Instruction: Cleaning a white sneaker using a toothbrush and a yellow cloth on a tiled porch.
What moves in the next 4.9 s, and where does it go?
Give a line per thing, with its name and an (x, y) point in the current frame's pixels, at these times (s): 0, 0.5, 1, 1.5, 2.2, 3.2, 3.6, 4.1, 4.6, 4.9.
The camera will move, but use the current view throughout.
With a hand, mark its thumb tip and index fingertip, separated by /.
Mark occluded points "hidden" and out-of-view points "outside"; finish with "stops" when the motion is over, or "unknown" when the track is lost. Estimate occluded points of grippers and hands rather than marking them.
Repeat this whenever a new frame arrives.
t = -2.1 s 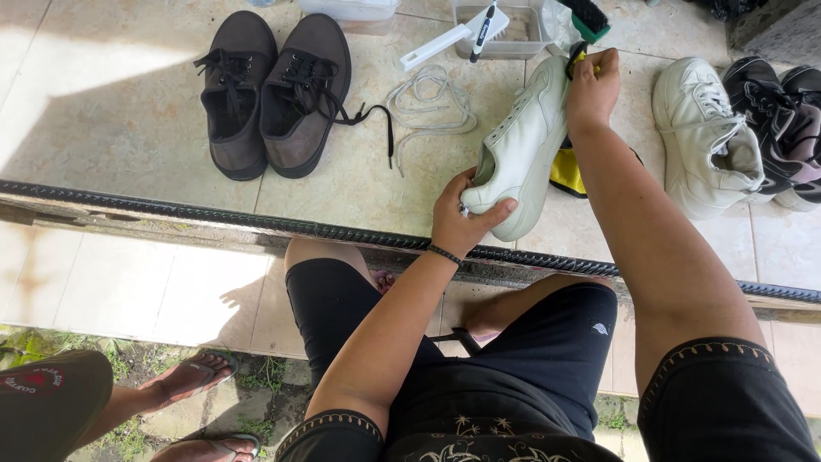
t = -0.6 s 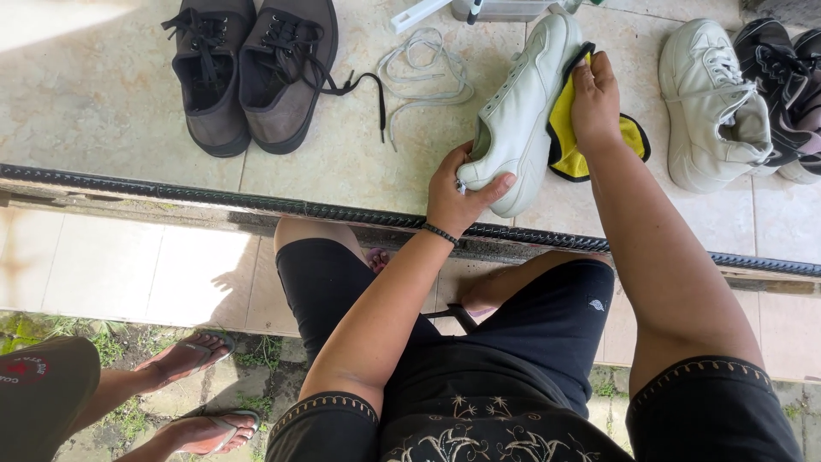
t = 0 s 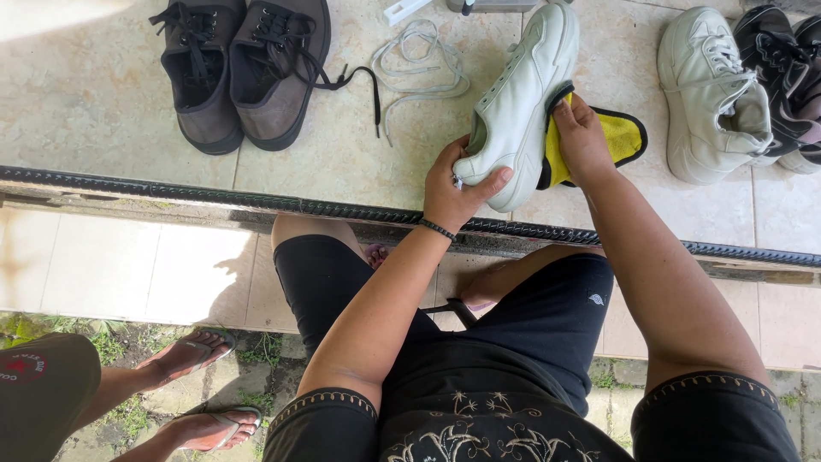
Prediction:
yellow and grey cloth: (595, 137) (590, 137) (592, 145) (589, 152) (581, 168) (585, 168) (583, 155) (588, 126) (595, 87) (590, 93)
right hand: (559, 96)/(545, 98) (556, 86)/(545, 93) (557, 101)/(557, 97) (554, 110)/(549, 106) (547, 137)/(558, 124) (566, 137)/(556, 150) (574, 106)/(570, 126) (567, 65)/(577, 77) (576, 38)/(580, 42) (566, 60)/(581, 59)

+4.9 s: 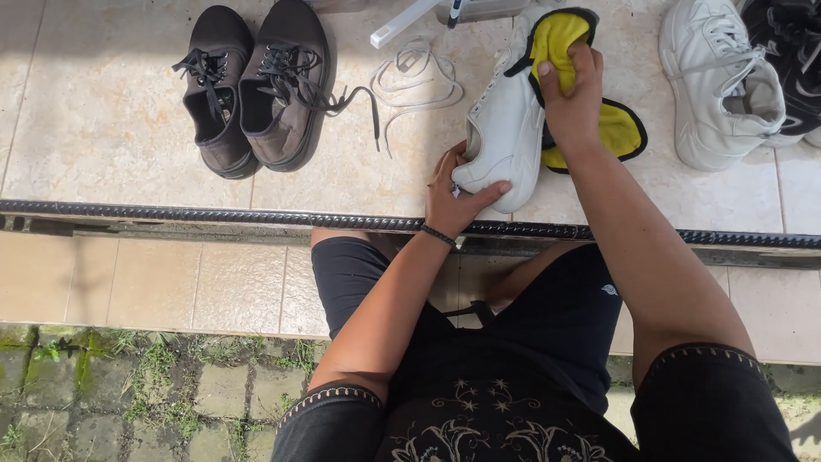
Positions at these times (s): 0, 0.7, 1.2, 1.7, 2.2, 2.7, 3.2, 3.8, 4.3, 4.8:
unlaced white sneaker: (508, 118) (544, 127) (546, 128) (540, 128) (534, 132) (530, 135) (536, 136) stops
yellow and grey cloth: (580, 90) (623, 89) (640, 112) (577, 69) (577, 76) (567, 82) (583, 70) (554, 87) (565, 82) (574, 88)
left hand: (505, 186)/(469, 147) (548, 203)/(525, 167) stops
right hand: (552, 61)/(567, 58) (641, 53)/(637, 44) (691, 53)/(686, 73) (570, 48)/(582, 22) (570, 34)/(567, 31) (529, 71)/(532, 66) (538, 63)/(542, 53) (527, 95)/(526, 95) (535, 82)/(528, 78) (547, 69)/(542, 72)

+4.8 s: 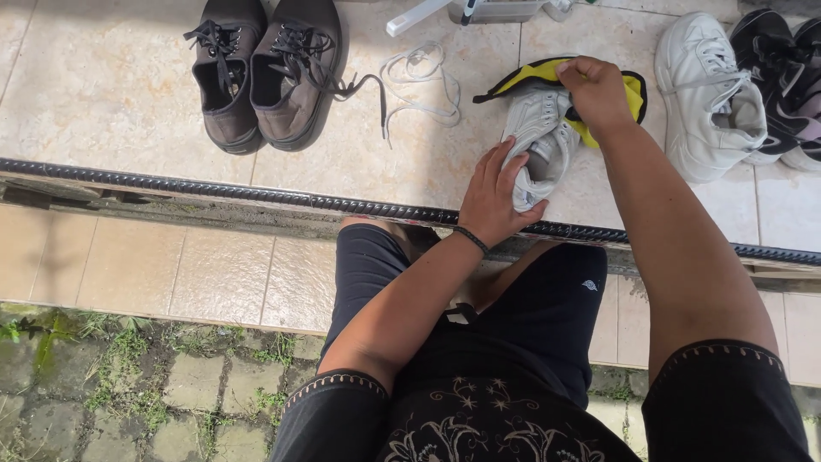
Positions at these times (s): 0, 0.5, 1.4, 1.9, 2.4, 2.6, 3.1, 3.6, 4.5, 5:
yellow and grey cloth: (577, 90) (573, 89) (571, 85) (568, 88) (572, 88) (591, 76) (588, 79) (594, 75) (585, 91) (594, 93)
right hand: (553, 69)/(548, 73) (542, 76)/(541, 74) (557, 79)/(563, 78) (557, 72)/(564, 82) (556, 72)/(565, 94) (596, 42)/(598, 68) (583, 42)/(593, 61) (589, 43)/(595, 72) (559, 69)/(567, 100) (581, 82)/(576, 89)

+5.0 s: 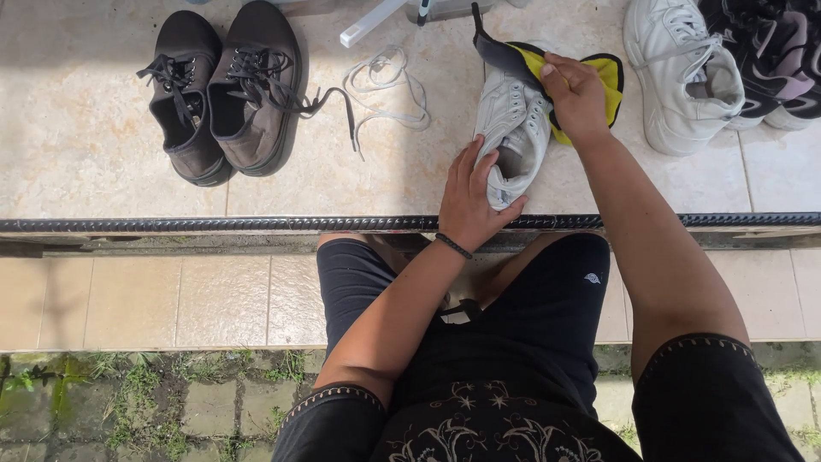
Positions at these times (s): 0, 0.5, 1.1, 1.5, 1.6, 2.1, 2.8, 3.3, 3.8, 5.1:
unlaced white sneaker: (513, 127) (519, 109) (517, 121) (516, 119) (515, 119) (489, 107) (472, 120) (485, 109) stops
yellow and grey cloth: (557, 80) (545, 129) (609, 109) (640, 59) (604, 64) (555, 110) (556, 122) stops
black and white toothbrush: (425, 9) (425, 9) (425, 9) (425, 9) (425, 9) (425, 9) outside outside outside outside
left hand: (525, 193)/(497, 154) (524, 195)/(494, 148) (525, 195)/(496, 154) (523, 194)/(493, 156) (521, 192)/(489, 159) (501, 178)/(473, 152) (498, 180)/(469, 144) (496, 180)/(471, 147) stops
right hand: (546, 68)/(542, 75) (540, 141)/(530, 144) (650, 83)/(665, 85) outside (667, 15)/outside (548, 55)/(542, 51) (427, 6)/(437, 9) (520, 4)/outside (516, 16)/(518, 3) (539, 19)/(533, 20)

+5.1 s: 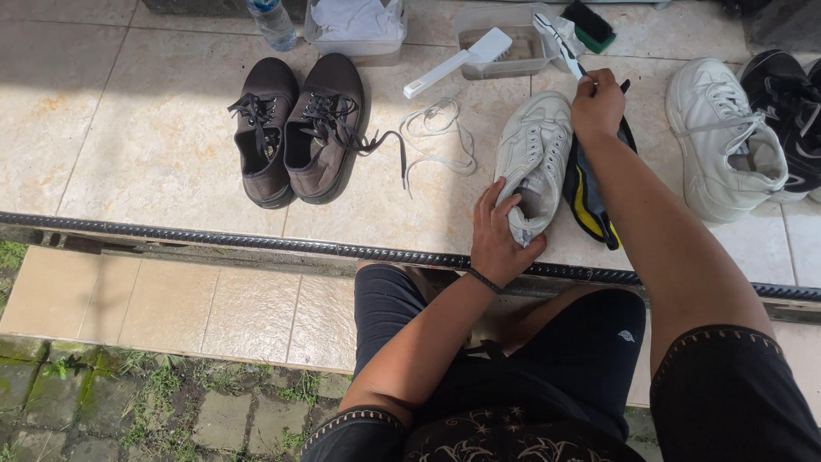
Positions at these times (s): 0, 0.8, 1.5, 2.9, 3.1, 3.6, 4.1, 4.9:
unlaced white sneaker: (534, 164) (544, 150) (534, 153) (557, 221) stops
black and white toothbrush: (566, 53) (625, 185) (622, 198) (655, 199) (649, 185) (609, 152) (591, 139) (575, 142)
left hand: (539, 232)/(519, 198) (550, 210)/(515, 177) (509, 180)/(484, 157) (513, 169)/(507, 145) (513, 163)/(509, 142) (514, 162)/(514, 140) stops
right hand: (586, 83)/(580, 83) (634, 221)/(623, 209) (648, 238)/(640, 222) (709, 203)/(688, 196) (681, 181)/(674, 178) (611, 130)/(613, 133) (589, 121)/(597, 124) (580, 123)/(588, 124)

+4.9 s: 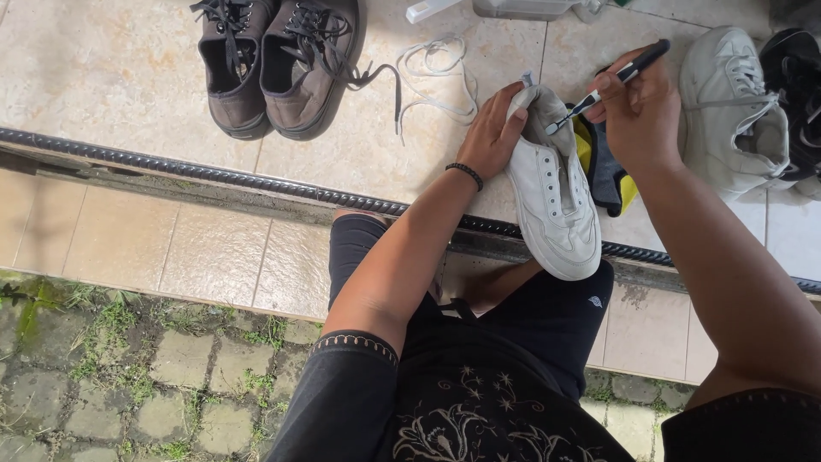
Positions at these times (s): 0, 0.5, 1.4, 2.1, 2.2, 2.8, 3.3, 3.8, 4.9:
black and white toothbrush: (608, 86) (618, 81) (615, 76) (609, 68) (606, 75) (606, 75) (599, 91) (588, 96) (593, 104)
right hand: (602, 73)/(610, 76) (616, 63)/(626, 70) (613, 64)/(615, 70) (606, 62)/(609, 66) (609, 58)/(611, 61) (606, 61)/(605, 63) (583, 92)/(592, 80) (589, 95)/(590, 84) (598, 96)/(592, 95)

